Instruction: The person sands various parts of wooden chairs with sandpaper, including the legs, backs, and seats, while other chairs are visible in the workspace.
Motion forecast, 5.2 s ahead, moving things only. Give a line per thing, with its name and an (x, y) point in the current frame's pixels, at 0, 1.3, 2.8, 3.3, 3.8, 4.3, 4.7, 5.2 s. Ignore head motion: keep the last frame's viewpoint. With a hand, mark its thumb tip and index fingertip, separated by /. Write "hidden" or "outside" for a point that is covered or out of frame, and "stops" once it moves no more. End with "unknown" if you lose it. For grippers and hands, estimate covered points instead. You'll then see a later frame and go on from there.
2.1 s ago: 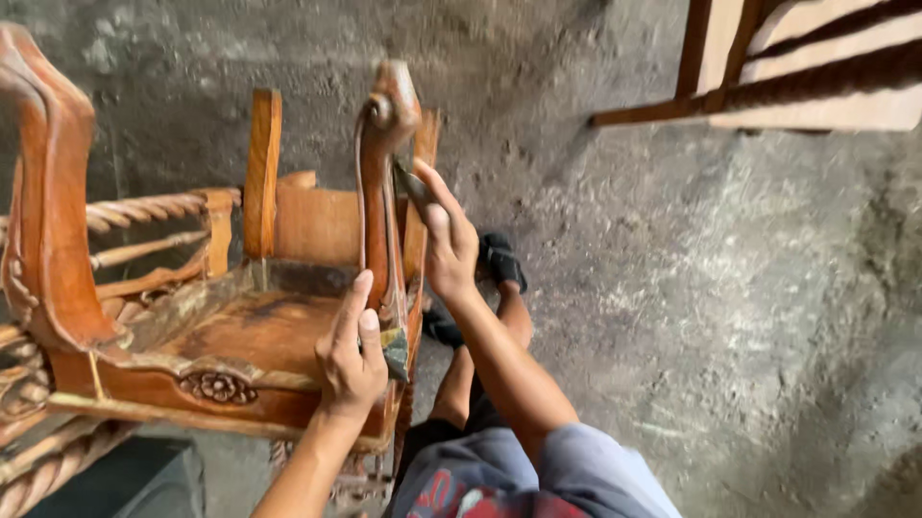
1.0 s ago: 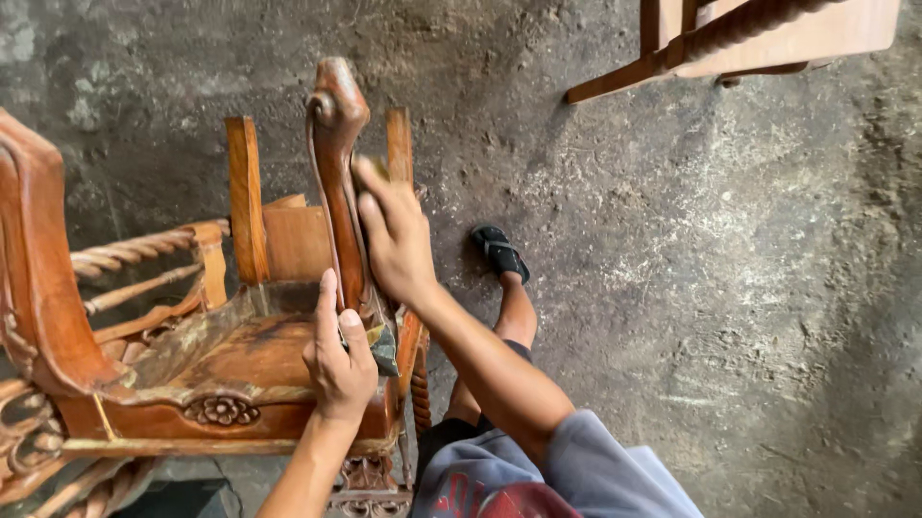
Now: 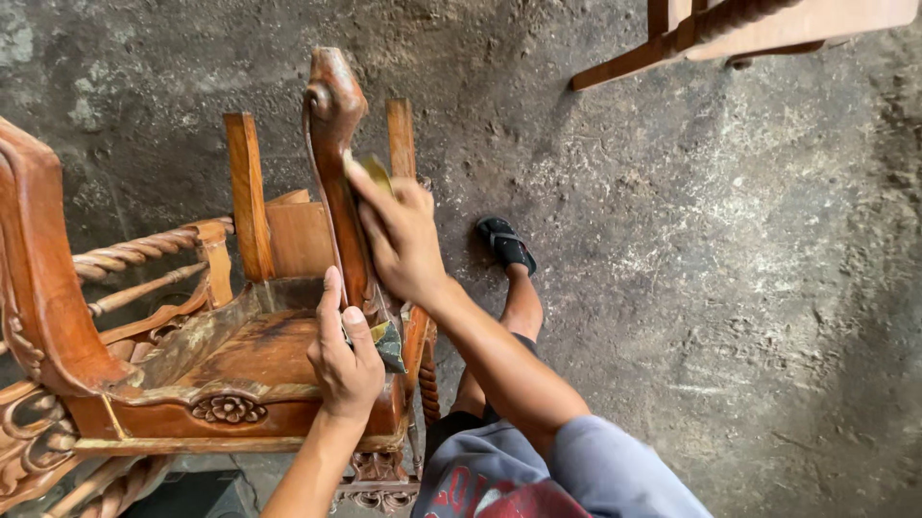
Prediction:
yellow-backed folded sandpaper: (375, 173) (383, 186) (391, 189) (395, 158) (438, 313) (594, 329) (735, 288) (828, 244)
dark gray folded sandpaper: (386, 344) (389, 337) (389, 339) (394, 336) (400, 337) (438, 313) (450, 270) (372, 484)
left hand: (350, 309)/(330, 271) (355, 303)/(336, 267) (353, 299)/(336, 263) (357, 299)/(343, 262) (355, 294)/(340, 256) (394, 272)/(369, 246) (413, 230)/(394, 202) (311, 495)/(334, 461)
right hand: (366, 207)/(351, 166) (370, 208)/(357, 168) (374, 202)/(365, 166) (376, 197)/(375, 161) (435, 338)/(417, 311) (595, 339)/(583, 316) (739, 298)/(725, 278) (842, 275)/(808, 253)

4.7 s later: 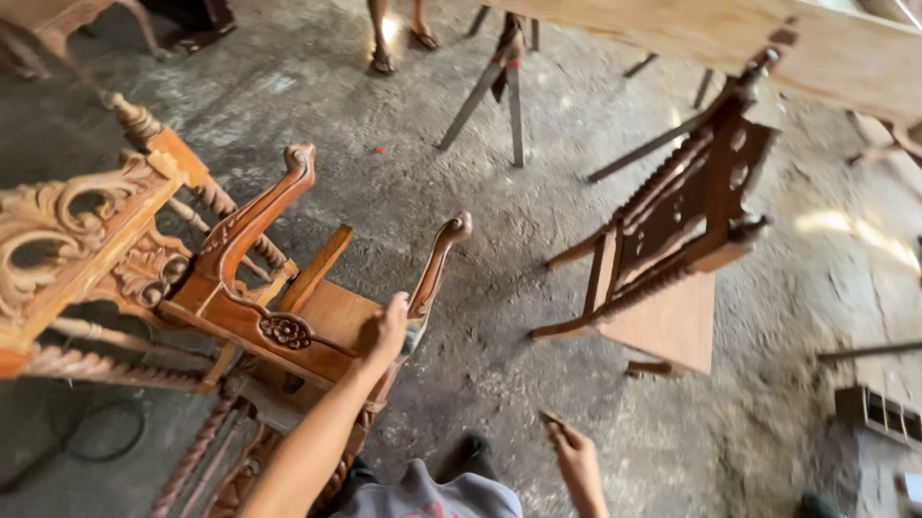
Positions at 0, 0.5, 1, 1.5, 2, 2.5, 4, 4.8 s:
yellow-backed folded sandpaper: (552, 422) (583, 382) (531, 283) (507, 204) (460, 206) (460, 241) (457, 231) (464, 222)
dark gray folded sandpaper: (412, 335) (315, 413) (438, 299) (465, 251) (454, 269) (442, 286) (430, 259) (427, 251)
left hand: (407, 304)/(407, 288) (288, 389)/(300, 390) (424, 272)/(422, 268) (470, 260)/(455, 242) (402, 285)/(393, 297) (419, 268)/(420, 281) (401, 242)/(404, 257) (394, 236)/(400, 249)
right hand: (551, 423)/(549, 419) (585, 395)/(578, 391) (534, 293)/(526, 277) (510, 212)/(500, 198) (476, 214)/(458, 216) (467, 255)/(448, 245) (460, 238)/(443, 229) (474, 250)/(463, 233)

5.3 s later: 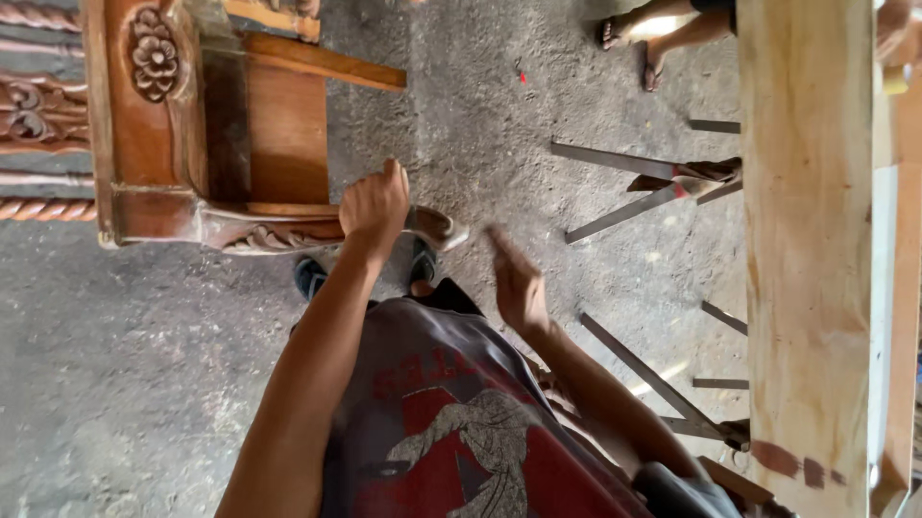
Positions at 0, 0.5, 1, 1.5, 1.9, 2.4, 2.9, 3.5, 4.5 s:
yellow-backed folded sandpaper: (497, 242) (465, 239) (454, 209) (406, 231) (308, 243) (167, 236) (165, 242) (199, 225) (346, 205)
dark gray folded sandpaper: (409, 219) (384, 221) (344, 331) (272, 359) (112, 317) (121, 236) (117, 242) (112, 249) (107, 249)
left hand: (402, 170)/(389, 178) (367, 187)/(366, 182) (278, 313)/(292, 309) (266, 367)/(255, 372) (94, 324)/(84, 319) (72, 247)/(57, 238) (85, 255)/(45, 252) (81, 262)/(50, 253) (46, 264)/(19, 252)
right hand: (485, 261)/(476, 240) (481, 240)/(462, 223) (465, 211)/(437, 202) (419, 233)/(390, 218) (315, 246)/(290, 231) (193, 252)/(149, 246) (193, 250)/(158, 245) (228, 245)/(193, 232) (368, 209)/(341, 208)

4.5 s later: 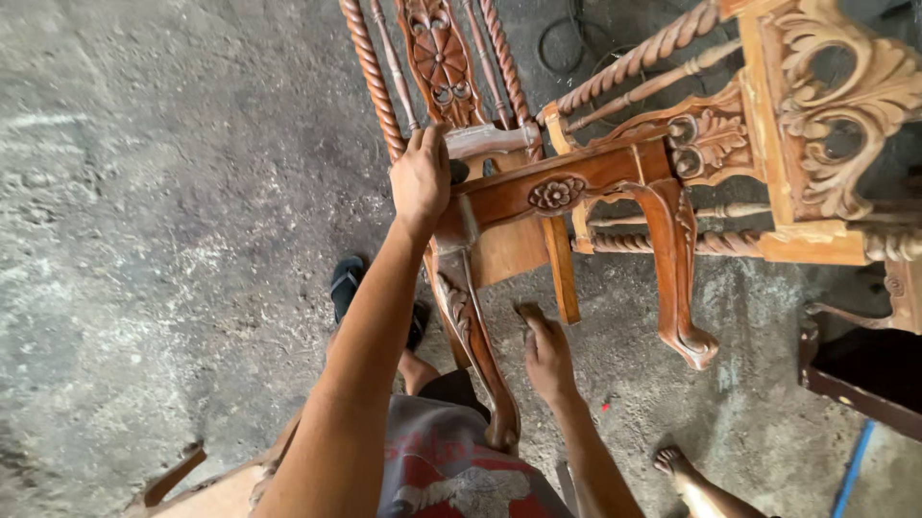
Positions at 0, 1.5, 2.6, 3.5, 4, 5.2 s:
yellow-backed folded sandpaper: (529, 314) (401, 235) (424, 192) (411, 192) (404, 191) hidden
dark gray folded sandpaper: (458, 171) (287, 216) (442, 94) hidden hidden hidden
left hand: (437, 137)/(441, 120) (300, 183)/(324, 178) (462, 107)/(458, 101) (530, 153)/(533, 130) stops
right hand: (532, 332)/(525, 311) (416, 239)/(433, 231) (424, 195)/(433, 195) (424, 178)/(437, 179) (410, 188)/(425, 187) (436, 180)/(445, 180)

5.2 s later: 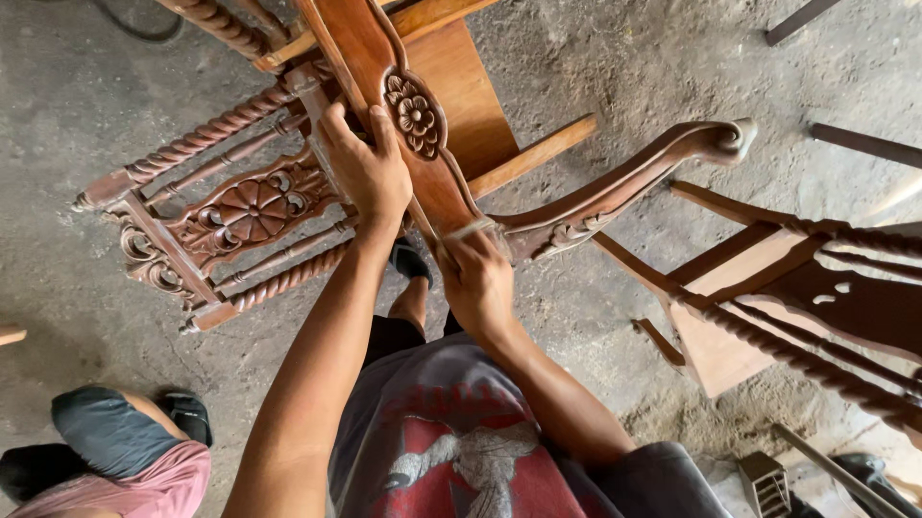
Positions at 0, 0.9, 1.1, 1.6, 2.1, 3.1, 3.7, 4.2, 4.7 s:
yellow-backed folded sandpaper: hidden (456, 271) hidden hidden hidden (575, 285) (539, 365) (539, 359) (553, 324)
left hand: (379, 108)/(346, 108) (376, 101)/(345, 97) (377, 103)/(348, 99) (361, 104)/(351, 97) (376, 150)/(366, 143) (415, 329)/(373, 302) (329, 442)/(330, 432) (535, 369)/(517, 328) (531, 332)/(516, 334)
right hand: (442, 246)/(440, 236) (450, 264)/(449, 255) (440, 245)/(441, 236) (446, 251)/(441, 238) (391, 137)/(388, 129) (570, 291)/(567, 281) (543, 359)/(533, 347) (548, 360)/(535, 348) (561, 331)/(547, 321)

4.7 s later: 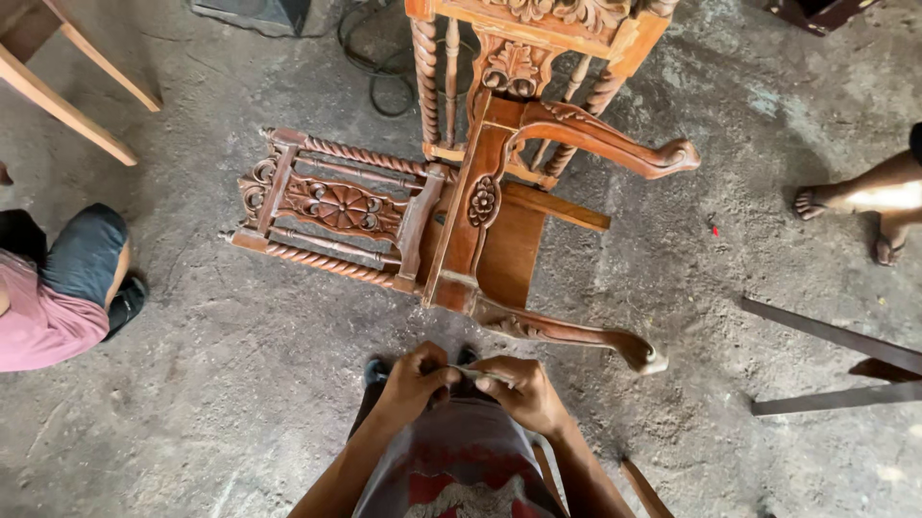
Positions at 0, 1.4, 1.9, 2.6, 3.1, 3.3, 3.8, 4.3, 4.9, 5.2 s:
yellow-backed folded sandpaper: (475, 374) (501, 93) (477, 147) (457, 217) (424, 256) (414, 275) (414, 308) (408, 312) (416, 295) (408, 321)
left hand: (457, 369)/(446, 368) (451, 232)/(440, 233) (458, 235)/(447, 237) (458, 262)/(442, 250) (432, 325)/(427, 302) (432, 321)/(425, 299) (434, 317)/(432, 313) (438, 321)/(435, 317) (435, 322)/(423, 304) (431, 323)/(420, 306)
right hand: (478, 377)/(473, 367) (476, 110)/(475, 81) (476, 90)/(475, 98) (463, 250)/(445, 231) (439, 296)/(425, 297) (436, 289)/(414, 300) (444, 325)/(421, 327) (436, 335)/(417, 335) (445, 320)/(422, 316) (438, 329)/(421, 335)

